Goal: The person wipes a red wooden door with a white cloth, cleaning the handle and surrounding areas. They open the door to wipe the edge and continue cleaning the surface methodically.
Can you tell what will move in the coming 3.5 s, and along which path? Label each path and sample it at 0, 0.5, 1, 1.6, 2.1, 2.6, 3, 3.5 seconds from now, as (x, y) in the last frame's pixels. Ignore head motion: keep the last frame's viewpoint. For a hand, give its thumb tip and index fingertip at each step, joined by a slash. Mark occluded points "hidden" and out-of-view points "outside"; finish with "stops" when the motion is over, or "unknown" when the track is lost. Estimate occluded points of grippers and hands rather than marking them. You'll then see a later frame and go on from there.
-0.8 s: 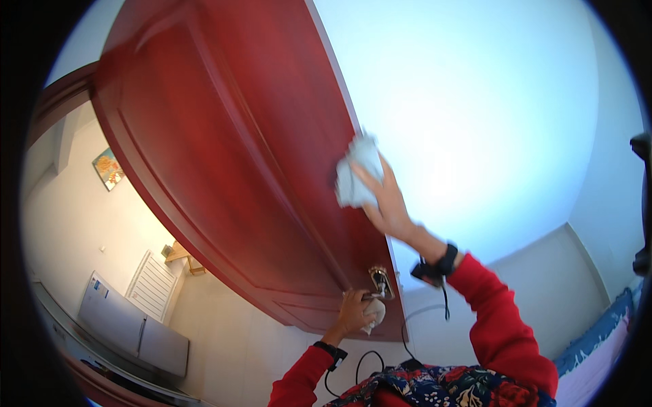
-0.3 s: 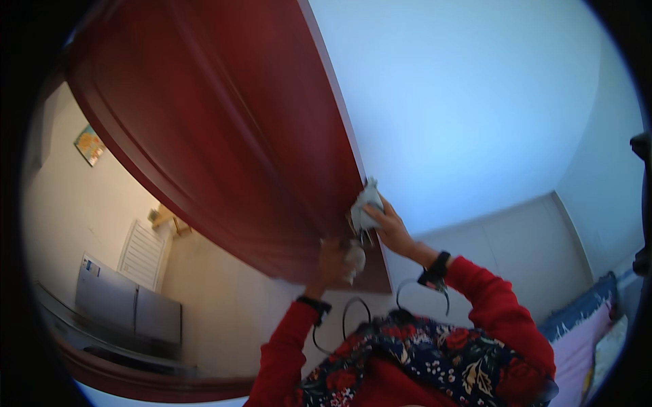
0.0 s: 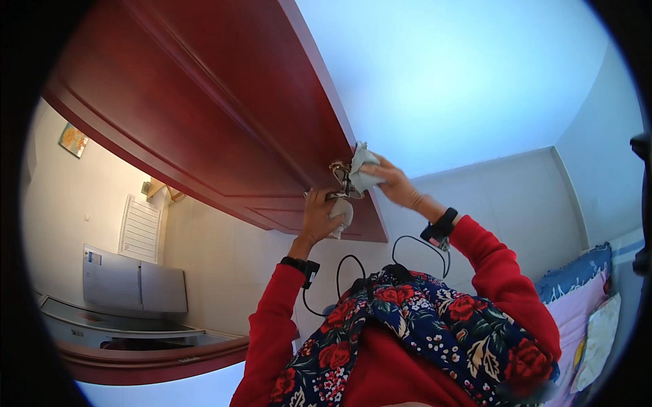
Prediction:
red wooden door: (229, 127) (240, 129) (253, 136) (261, 140) (254, 141) (252, 138) (237, 136) (238, 133)
large white cloth: (364, 169) (347, 121) (381, 212) (377, 199) (373, 204) (349, 123) (368, 165) (316, 51)
small balled-up beige cloth: (341, 216) (339, 218) (338, 221) (338, 220) (336, 222) (336, 222) (333, 226) (334, 228)
left hand: (340, 219)/(337, 202) (337, 221)/(335, 209) (334, 222)/(331, 211) (336, 222)/(330, 211) (333, 224)/(329, 213) (334, 225)/(328, 214) (330, 229)/(323, 221) (331, 230)/(325, 221)
right hand: (378, 178)/(359, 161) (353, 141)/(342, 105) (374, 202)/(369, 195) (381, 185)/(374, 183) (370, 190)/(367, 188) (351, 124)/(334, 104) (378, 174)/(358, 157) (327, 65)/(303, 38)

